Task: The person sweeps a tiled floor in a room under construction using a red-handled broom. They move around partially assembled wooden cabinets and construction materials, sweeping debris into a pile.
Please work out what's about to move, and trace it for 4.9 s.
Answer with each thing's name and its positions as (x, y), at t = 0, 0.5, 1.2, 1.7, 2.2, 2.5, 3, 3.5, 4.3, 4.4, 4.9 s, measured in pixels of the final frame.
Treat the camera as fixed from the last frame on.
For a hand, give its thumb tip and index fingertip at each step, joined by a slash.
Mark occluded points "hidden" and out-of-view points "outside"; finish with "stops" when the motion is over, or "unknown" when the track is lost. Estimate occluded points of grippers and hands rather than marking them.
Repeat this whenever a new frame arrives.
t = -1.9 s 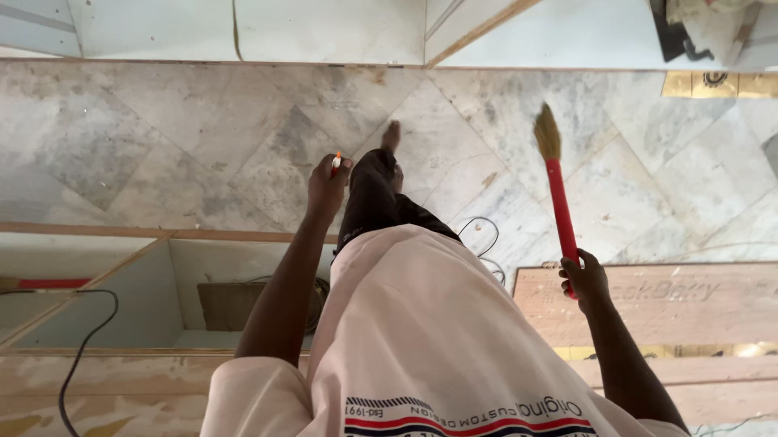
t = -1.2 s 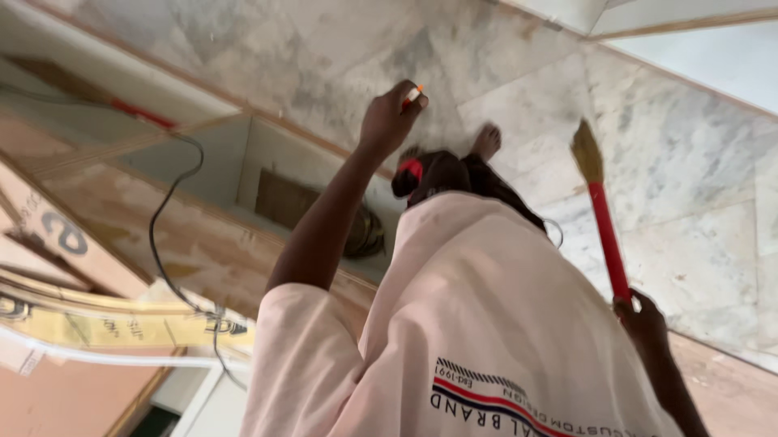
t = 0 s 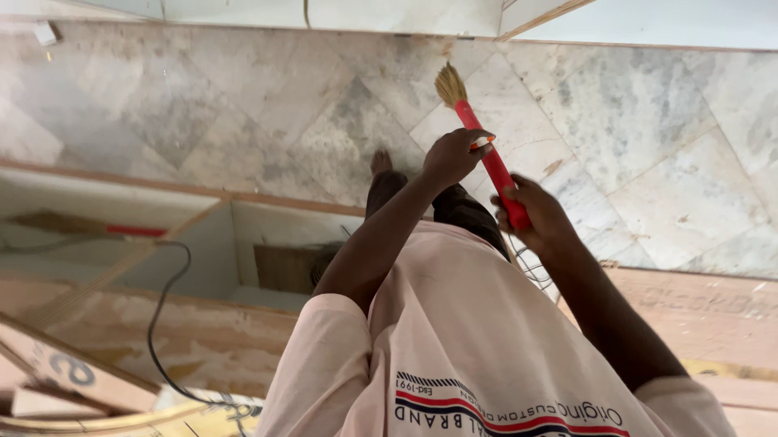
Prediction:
red-handled grass broom: (484, 148) (474, 78) (463, 107) (490, 161) (466, 122) (376, 122) (465, 68) (358, 76) (367, 57) (357, 62) (321, 99)
orange and white pen: (480, 143) (468, 97) (470, 111) (501, 205) (478, 162) (446, 150) (416, 166) (391, 131) (385, 114) (387, 119) (387, 131)
left hand: (489, 145)/(489, 134) (495, 98)/(504, 102) (483, 126)/(493, 125) (507, 217)/(508, 214) (486, 170)/(485, 164) (452, 156)/(452, 146) (427, 172)/(426, 161) (402, 135)/(397, 131) (398, 122)/(391, 117) (397, 126)/(392, 119) (396, 135)/(392, 129)
right hand: (510, 190)/(505, 176) (488, 136)/(481, 119) (477, 157)/(471, 142) (502, 248)/(505, 220) (462, 181)/(463, 175) (449, 204)/(448, 176) (471, 181)/(488, 158) (414, 167)/(418, 143) (405, 152)/(411, 127) (411, 157)/(418, 134) (365, 179)/(371, 162)

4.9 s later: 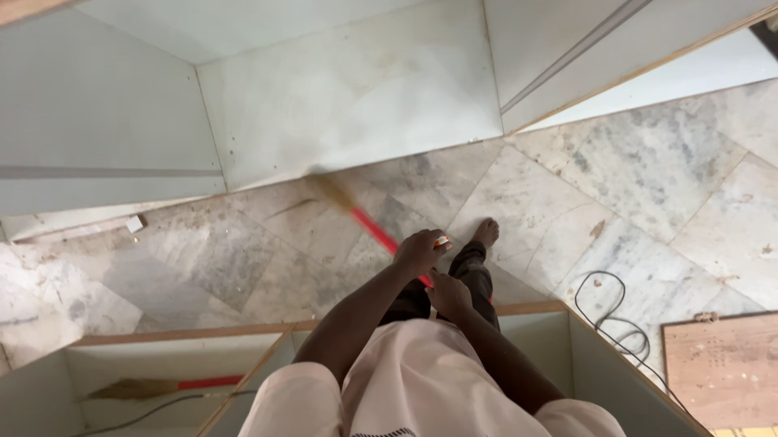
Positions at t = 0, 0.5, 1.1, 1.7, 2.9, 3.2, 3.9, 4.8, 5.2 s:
red-handled grass broom: (372, 227) (462, 99) (377, 109) (331, 163) (232, 141) (259, 172) (257, 225) (296, 198) (254, 276)
orange and white pen: (440, 242) (413, 194) (386, 198) (356, 223) (282, 148) (336, 164) (341, 215) (349, 232) (327, 278)
left hand: (450, 244)/(444, 239) (421, 195)/(416, 187) (397, 196)/(392, 194) (362, 216)/(364, 221) (283, 143)/(275, 144) (332, 156)/(322, 166) (342, 211)/(321, 217) (355, 226)/(337, 223) (332, 275)/(314, 279)
right hand: (426, 288)/(429, 271) (473, 159)/(482, 140) (422, 153)/(423, 137) (385, 221)/(384, 198) (281, 152)/(274, 142) (323, 163)/(314, 153) (344, 220)/(327, 208) (352, 251)/(353, 231) (342, 280)/(332, 267)

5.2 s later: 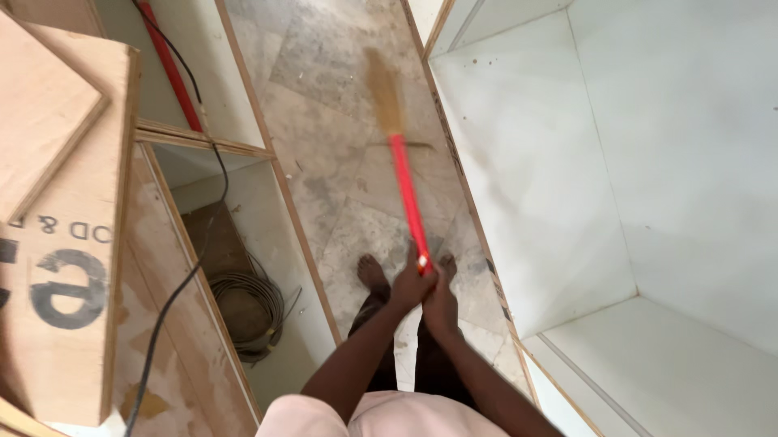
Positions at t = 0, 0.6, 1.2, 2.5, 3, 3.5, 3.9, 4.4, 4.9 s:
red-handled grass broom: (401, 168) (411, 165) (412, 262) (351, 146) (409, 247) (382, 122) (366, 186) (380, 171) (334, 193)
orange and white pen: (422, 263) (415, 263) (392, 280) (360, 220) (389, 261) (368, 201) (347, 215) (446, 194) (375, 192)
left hand: (434, 275)/(411, 241) (429, 275)/(411, 243) (397, 292)/(393, 278) (374, 231)/(350, 198) (391, 275)/(380, 263) (380, 213)/(369, 184) (365, 223)/(361, 217) (455, 173)/(455, 185) (373, 178)/(384, 178)
right hand: (427, 285)/(434, 266) (411, 299)/(411, 303) (372, 299)/(368, 299) (360, 254)/(358, 252) (371, 269)/(366, 274) (369, 233)/(362, 235) (348, 241)/(346, 243) (498, 198)/(493, 186) (384, 175)/(370, 172)

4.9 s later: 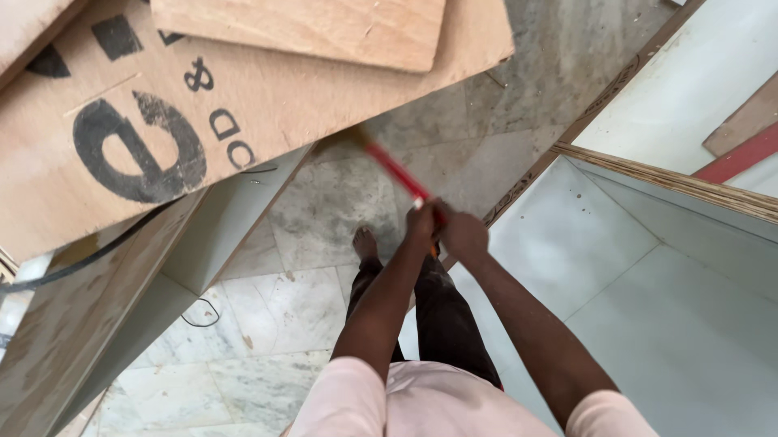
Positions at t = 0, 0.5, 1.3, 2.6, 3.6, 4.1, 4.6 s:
red-handled grass broom: (396, 174) (429, 206) (522, 90) (563, 164) (564, 112) outside (508, 48)
orange and white pen: (419, 206) (469, 283) (456, 219) (437, 252) (462, 213) (485, 147) (531, 101)
left hand: (431, 198)/(437, 206) (484, 270)/(484, 279) (468, 216)/(461, 199) (451, 251)/(452, 253) (481, 213)/(478, 212) (506, 149)/(503, 151) (553, 96)/(550, 103)
right hand: (447, 223)/(440, 205) (490, 313)/(491, 283) (526, 191)/(538, 169) (613, 241)/(612, 222) (613, 234)/(621, 208) (613, 92)/(625, 84) (611, 120)/(603, 101)

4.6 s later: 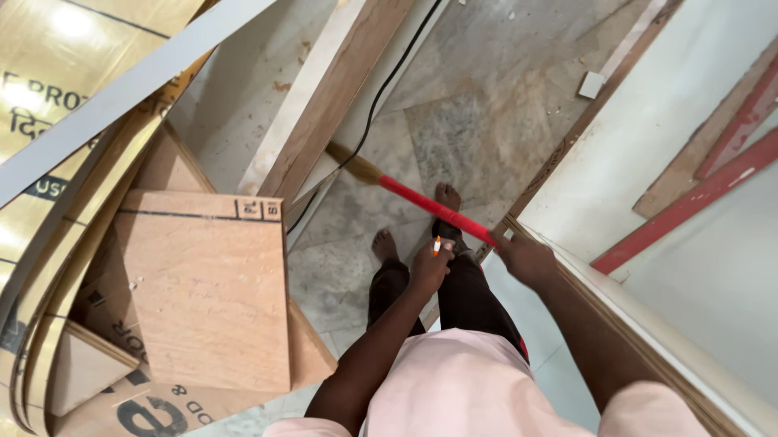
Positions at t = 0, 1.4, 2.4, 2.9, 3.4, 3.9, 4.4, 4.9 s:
red-handled grass broom: (419, 200) (527, 121) (551, 220) (467, 177) (504, 199) (510, 204) (513, 196) (522, 221)
orange and white pen: (436, 246) (451, 227) (493, 250) (434, 179) (479, 227) (480, 200) (468, 288) (484, 222)
left hand: (450, 245)/(452, 244) (465, 225)/(466, 226) (513, 254)/(512, 263) (449, 186)/(442, 193) (490, 230)/(474, 216) (483, 214)/(476, 222) (492, 289)/(479, 293) (486, 229)/(484, 225)
right hand: (500, 253)/(495, 235) (613, 218)/(611, 192) (535, 287)/(512, 290) (453, 189)/(439, 201) (508, 254)/(486, 264) (489, 212)/(474, 218) (480, 318)/(473, 319) (475, 225)/(467, 224)

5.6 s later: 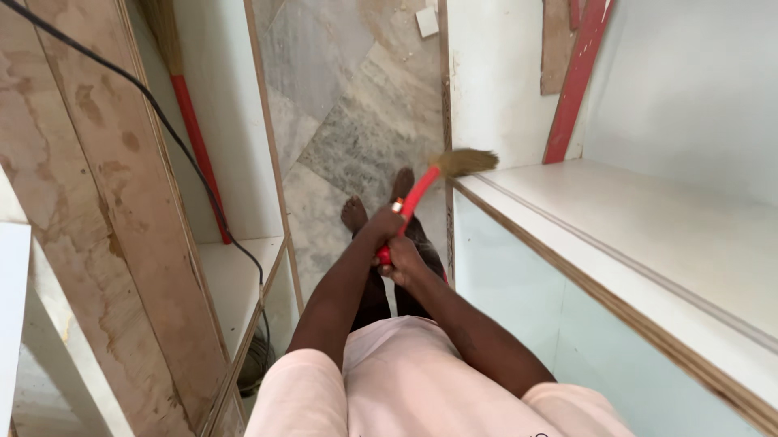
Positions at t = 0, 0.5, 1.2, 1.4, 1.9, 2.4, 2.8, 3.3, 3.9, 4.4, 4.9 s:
red-handled grass broom: (421, 189) (490, 124) (415, 132) (392, 155) outside (387, 134) outside (333, 27) outside outside outside
orange and white pen: (396, 208) (442, 169) (399, 159) (378, 167) (347, 60) (373, 161) (330, 28) (331, 87) outside outside outside
left hand: (408, 213)/(403, 212) (447, 172)/(446, 170) (396, 173)/(394, 173) (393, 171)/(389, 177) (364, 59)/(344, 37) (384, 167)/(385, 170) (342, 30)/(315, 0) (338, 81)/(324, 70) outside outside outside
right hand: (386, 233)/(378, 238) (419, 191)/(409, 196) (371, 167)/(356, 177) (368, 172)/(359, 176) (361, 73)/(366, 72) (356, 168)/(351, 181) (342, 58)/(338, 61) (334, 112)/(336, 128) outside outside outside

